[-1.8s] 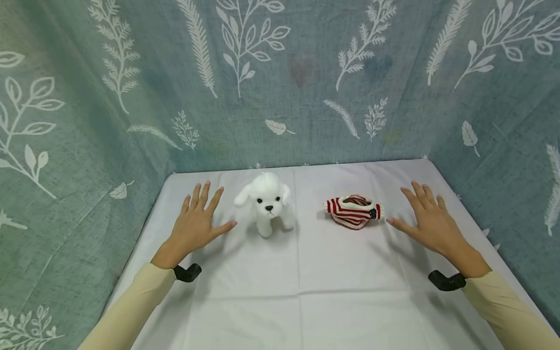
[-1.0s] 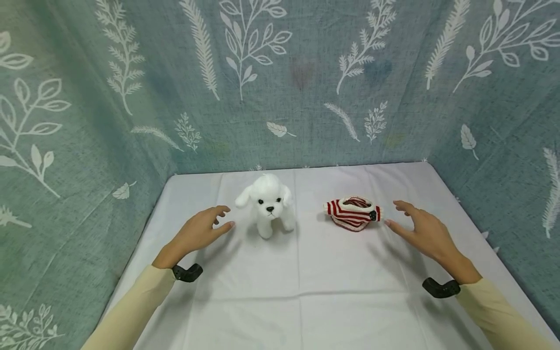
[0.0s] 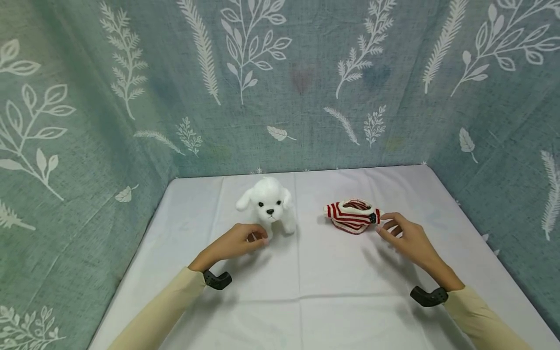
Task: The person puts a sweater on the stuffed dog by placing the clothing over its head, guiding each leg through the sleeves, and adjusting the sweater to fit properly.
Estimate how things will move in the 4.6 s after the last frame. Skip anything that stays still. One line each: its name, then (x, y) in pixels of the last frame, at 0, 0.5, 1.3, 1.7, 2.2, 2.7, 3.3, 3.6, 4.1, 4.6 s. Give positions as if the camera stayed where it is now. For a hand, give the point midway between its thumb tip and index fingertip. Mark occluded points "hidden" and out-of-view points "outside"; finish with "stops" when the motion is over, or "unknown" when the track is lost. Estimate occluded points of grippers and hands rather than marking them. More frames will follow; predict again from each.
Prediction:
left hand: (261, 241) (283, 243) (316, 229) (323, 221) (331, 209) (341, 205) (342, 211) stops
right hand: (374, 225) (365, 225) (365, 220) (368, 218) (365, 212) (362, 210) (358, 213) stops

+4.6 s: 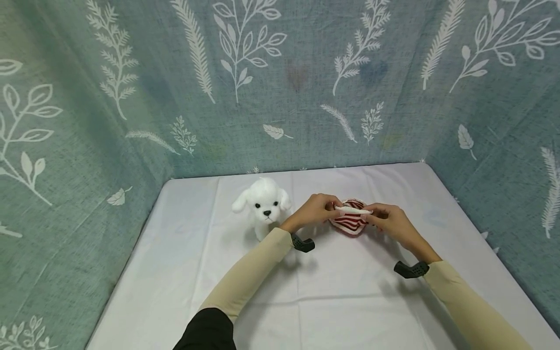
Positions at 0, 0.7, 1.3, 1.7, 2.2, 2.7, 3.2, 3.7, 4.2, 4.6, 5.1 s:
red and white striped sweater: (351, 218) (349, 215) (349, 212) (351, 207) (351, 201) (347, 193) (335, 186) (319, 181) (301, 177) (287, 179) (272, 178)
left hand: (338, 212) (336, 210) (334, 205) (337, 203) (338, 195) (330, 188) (319, 181) (303, 175) (284, 171) (268, 173) (252, 172)
right hand: (356, 214) (355, 212) (354, 207) (358, 202) (361, 195) (355, 189) (343, 182) (327, 178) (307, 173) (291, 173) (277, 172)

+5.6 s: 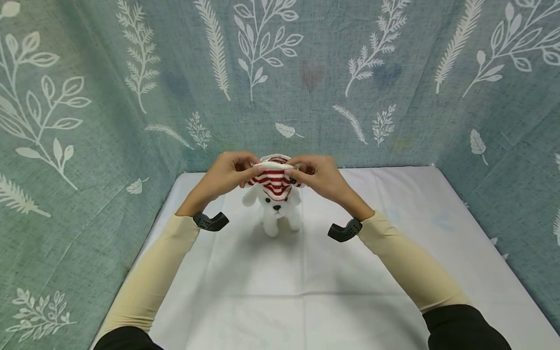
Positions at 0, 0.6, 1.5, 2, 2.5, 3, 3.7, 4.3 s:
white stuffed dog: (277, 209) (277, 209) (277, 209) (286, 209) (285, 210) (287, 212) (289, 214) (295, 196)
red and white striped sweater: (274, 179) (270, 185) (273, 194) (278, 195) (280, 197) (282, 196) (284, 202) (286, 205)
left hand: (256, 169) (251, 174) (263, 181) (266, 182) (261, 185) (266, 181) (263, 188) (269, 194)
right hand: (279, 171) (273, 175) (273, 179) (279, 177) (282, 181) (286, 182) (287, 187) (287, 191)

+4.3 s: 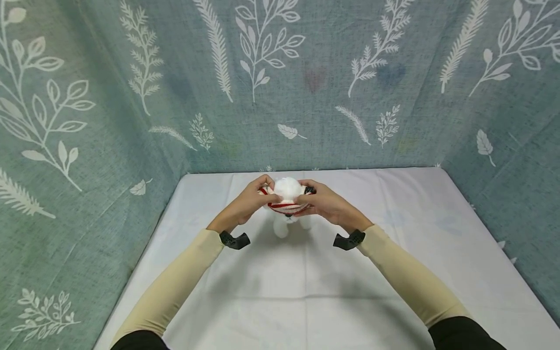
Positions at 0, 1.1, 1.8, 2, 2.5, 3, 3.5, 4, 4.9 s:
right hand: (288, 192) (294, 190) (294, 191) (294, 191) (293, 192) (296, 195) stops

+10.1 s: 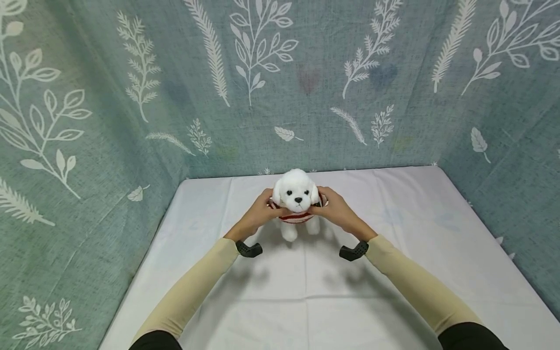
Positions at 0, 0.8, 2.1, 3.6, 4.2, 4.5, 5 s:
white stuffed dog: (297, 204) (297, 216) (296, 228) (295, 238) stops
red and white striped sweater: (296, 218) (296, 208) (298, 208) (306, 204) (308, 207) stops
left hand: (282, 201) (285, 203) (284, 212) (301, 219) (296, 216) (298, 212) (300, 217)
right hand: (300, 200) (297, 200) (300, 210) (306, 208) (311, 212) stops

